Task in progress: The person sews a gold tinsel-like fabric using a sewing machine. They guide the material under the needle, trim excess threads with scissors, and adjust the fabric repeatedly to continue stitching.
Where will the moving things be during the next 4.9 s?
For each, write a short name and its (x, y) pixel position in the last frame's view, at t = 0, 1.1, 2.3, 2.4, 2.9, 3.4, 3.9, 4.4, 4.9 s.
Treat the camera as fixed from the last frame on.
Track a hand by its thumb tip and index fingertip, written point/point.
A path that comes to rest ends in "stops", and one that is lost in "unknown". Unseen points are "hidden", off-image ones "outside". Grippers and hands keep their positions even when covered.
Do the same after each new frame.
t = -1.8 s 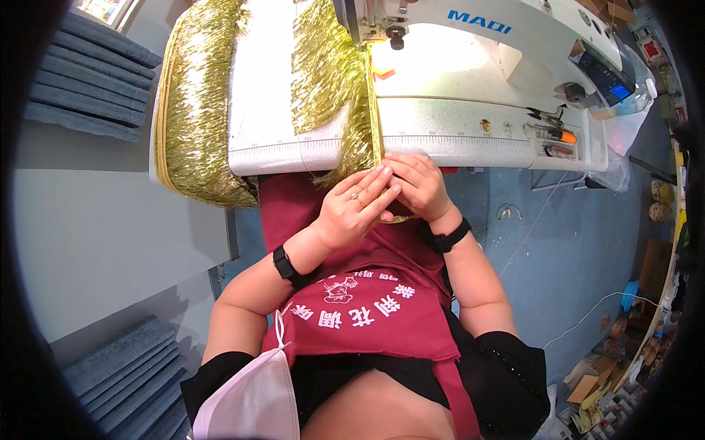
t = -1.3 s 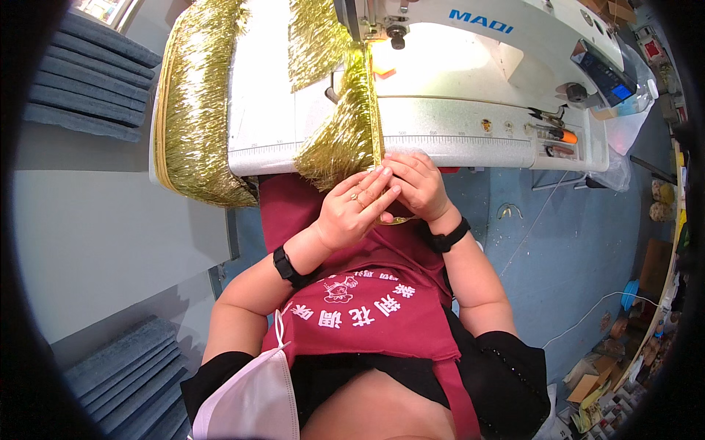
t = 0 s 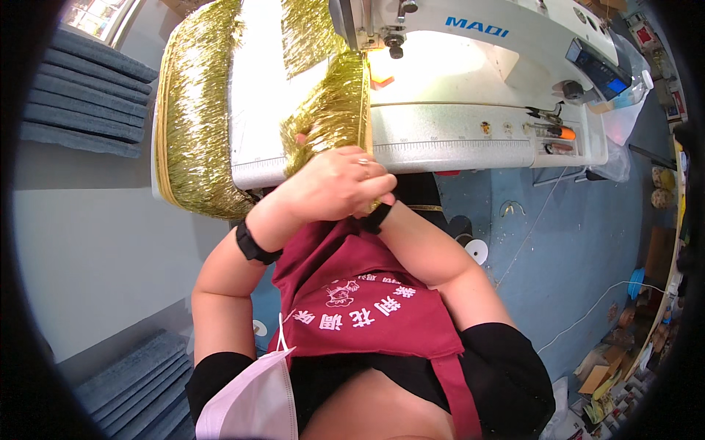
narrow gold ribbon: (367, 126) (372, 142) (378, 146) (378, 146) (376, 145) (377, 143) (376, 141) (375, 137) (373, 124)
left hand: (377, 201)/(385, 183) (387, 212)/(387, 195) (399, 221)/(401, 189) (399, 221)/(400, 189) (397, 220)/(398, 188) (397, 216)/(399, 185) (395, 212)/(396, 181) (394, 207)/(393, 173) (391, 187)/(392, 155)
right hand: (313, 165)/(313, 131) (405, 168)/(408, 143) (390, 192)/(390, 183) (389, 192)/(390, 182) (390, 188)/(387, 182) (390, 187)/(387, 179) (389, 182)/(386, 175) (387, 177)/(384, 166) (385, 163)/(383, 152)

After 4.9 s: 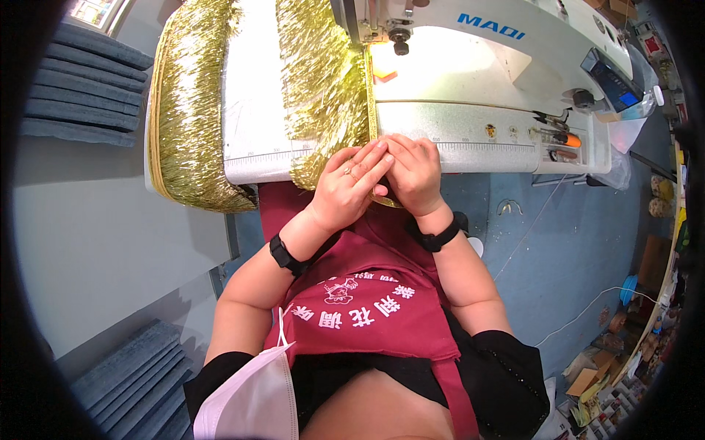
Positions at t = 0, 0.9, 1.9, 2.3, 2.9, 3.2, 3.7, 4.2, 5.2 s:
gold tinsel fringe strip: (329, 86) (324, 80) (324, 74) (319, 61) (314, 50) (313, 49) (313, 45) (314, 39) (311, 31)
narrow gold ribbon: (372, 121) (371, 122) (377, 160) (380, 133) (377, 124) (381, 126) (381, 127) (378, 126) (376, 118)
left hand: (388, 188)/(391, 154) (381, 170)/(389, 140) (383, 152)/(375, 120) (373, 118)/(371, 90) (372, 114)/(359, 75) (362, 107)/(368, 87) (340, 100)/(370, 89) (346, 97)/(364, 83) (343, 75)/(355, 64)
right hand: (384, 162)/(382, 150) (380, 153)/(383, 148) (380, 145)/(381, 131) (379, 116)/(379, 100) (376, 116)/(373, 99) (381, 119)/(376, 109) (381, 119)/(378, 112) (381, 119)/(379, 111) (376, 112)/(374, 101)

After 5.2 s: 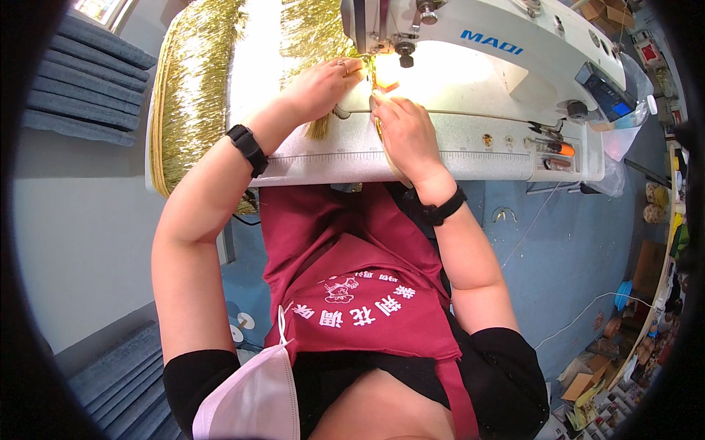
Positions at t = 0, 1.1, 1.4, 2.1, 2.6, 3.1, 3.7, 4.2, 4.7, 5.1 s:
gold tinsel fringe strip: (316, 38) (320, 14) (321, 13) (316, 10) outside hidden hidden hidden hidden hidden
narrow gold ribbon: (378, 126) (385, 117) (386, 99) (365, 92) (354, 99) (339, 95) (324, 139) (298, 156) stops
left hand: (346, 84)/(358, 73) (359, 67)/(363, 59) (366, 67)/(367, 61) (336, 56)/(341, 40) outside (326, 45)/(317, 61) (326, 179)/(336, 181) (297, 180)/(310, 180) (297, 181)/(310, 181) (303, 189)/(311, 179)
right hand: (377, 120)/(376, 110) (388, 124)/(377, 104) (393, 123)/(381, 101) (367, 130)/(369, 108) (381, 228)/(372, 220) (346, 150)/(341, 163) (349, 228)/(353, 220) (473, 185)/(471, 180) (547, 134)/(546, 125) (550, 131)/(550, 122)

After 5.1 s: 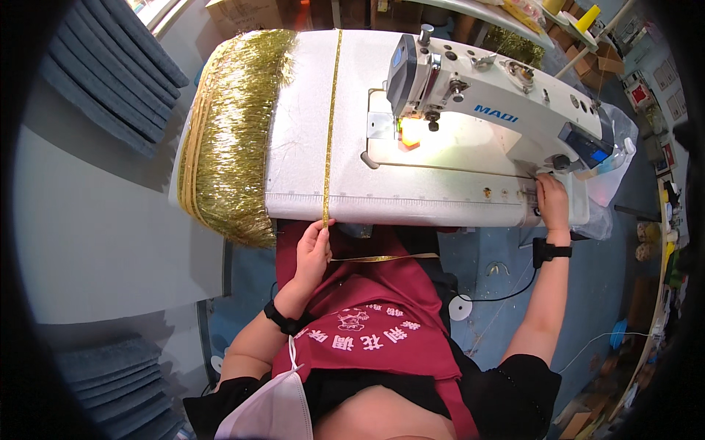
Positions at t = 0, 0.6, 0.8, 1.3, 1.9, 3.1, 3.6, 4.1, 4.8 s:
narrow gold ribbon: (326, 198) (331, 208) (332, 213) (336, 221) (367, 249) (343, 216) (357, 205) (393, 212) (401, 206)
black thread snips: (539, 177) (349, 211) (335, 203) (331, 210) (525, 189) (535, 193) stops
left hand: (325, 228)/(333, 221) (330, 225)/(339, 216) (331, 225)/(340, 215) (335, 225)/(344, 217) (330, 220)/(338, 218) (282, 200)/(268, 200) (287, 191)/(253, 193) (278, 191)/(248, 192) (278, 190)/(249, 191)
right hand: (539, 184)/(539, 176) (345, 208)/(362, 218) (331, 202)/(355, 213) (323, 205)/(349, 217) (526, 195)/(532, 184) (406, 223)/(409, 225) (447, 204)/(450, 206) (491, 219)/(492, 218) (513, 206)/(514, 204)

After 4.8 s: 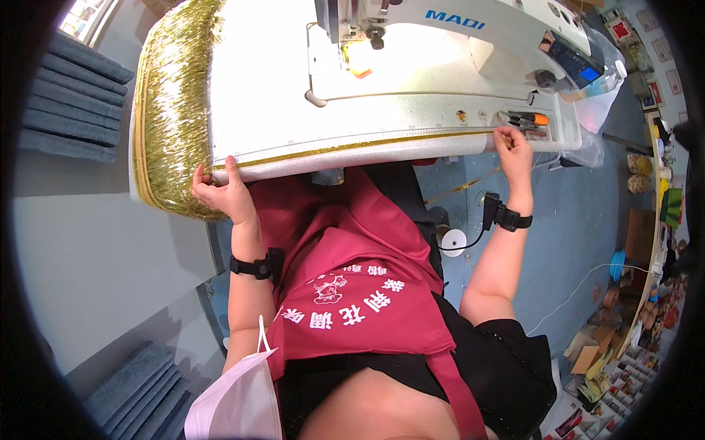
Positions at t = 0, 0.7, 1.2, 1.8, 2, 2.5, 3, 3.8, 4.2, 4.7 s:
gold tinsel fringe strip: hidden hidden (192, 115) (190, 116) (192, 114) (188, 120) (194, 127) (235, 137) (214, 140) (234, 204)
narrow gold ribbon: (363, 144) (475, 153) (543, 221) (522, 169) (523, 167) (516, 168) (478, 157) (409, 174) (292, 188) (293, 201)
left hand: (229, 156)/(202, 165) (230, 169)/(209, 171) (167, 172)/(163, 177) (171, 173)/(165, 179) (174, 172)/(169, 179) (171, 177)/(170, 183) (230, 231)/(223, 233) (279, 273)/(265, 267) (252, 304)/(240, 302) (67, 234)/(75, 228)
right hand: (495, 131)/(496, 129) (586, 167)/(581, 161) (618, 202)/(618, 197) (589, 156)/(590, 149) (584, 153)/(585, 145) (573, 151)/(574, 142) (516, 142)/(513, 134) (412, 167)/(412, 165) (231, 172)/(222, 167) (288, 185)/(287, 177)

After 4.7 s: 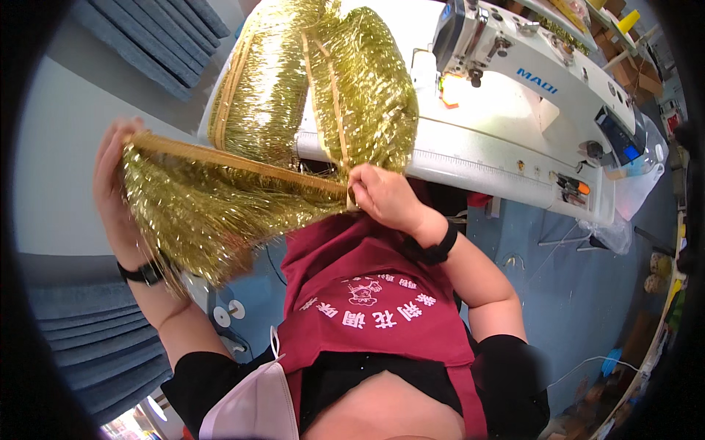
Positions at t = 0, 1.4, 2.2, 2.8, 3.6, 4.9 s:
gold tinsel fringe strip: (303, 181) (359, 192) (383, 189) (355, 175) (392, 194) (350, 137)
narrow gold ribbon: (351, 201) (400, 201) (458, 196) (416, 191) (409, 189) (387, 160)
left hand: (119, 133)/(130, 132) (381, 168)/(378, 161) (318, 173)/(317, 173) (289, 140)/(288, 143) (396, 164)/(405, 165) (318, 18)/(319, 13)
right hand: (352, 185)/(354, 178) (395, 192)/(395, 190) (459, 180)/(458, 182) (424, 189)/(424, 187) (408, 170)/(420, 167) (406, 215)/(406, 210)

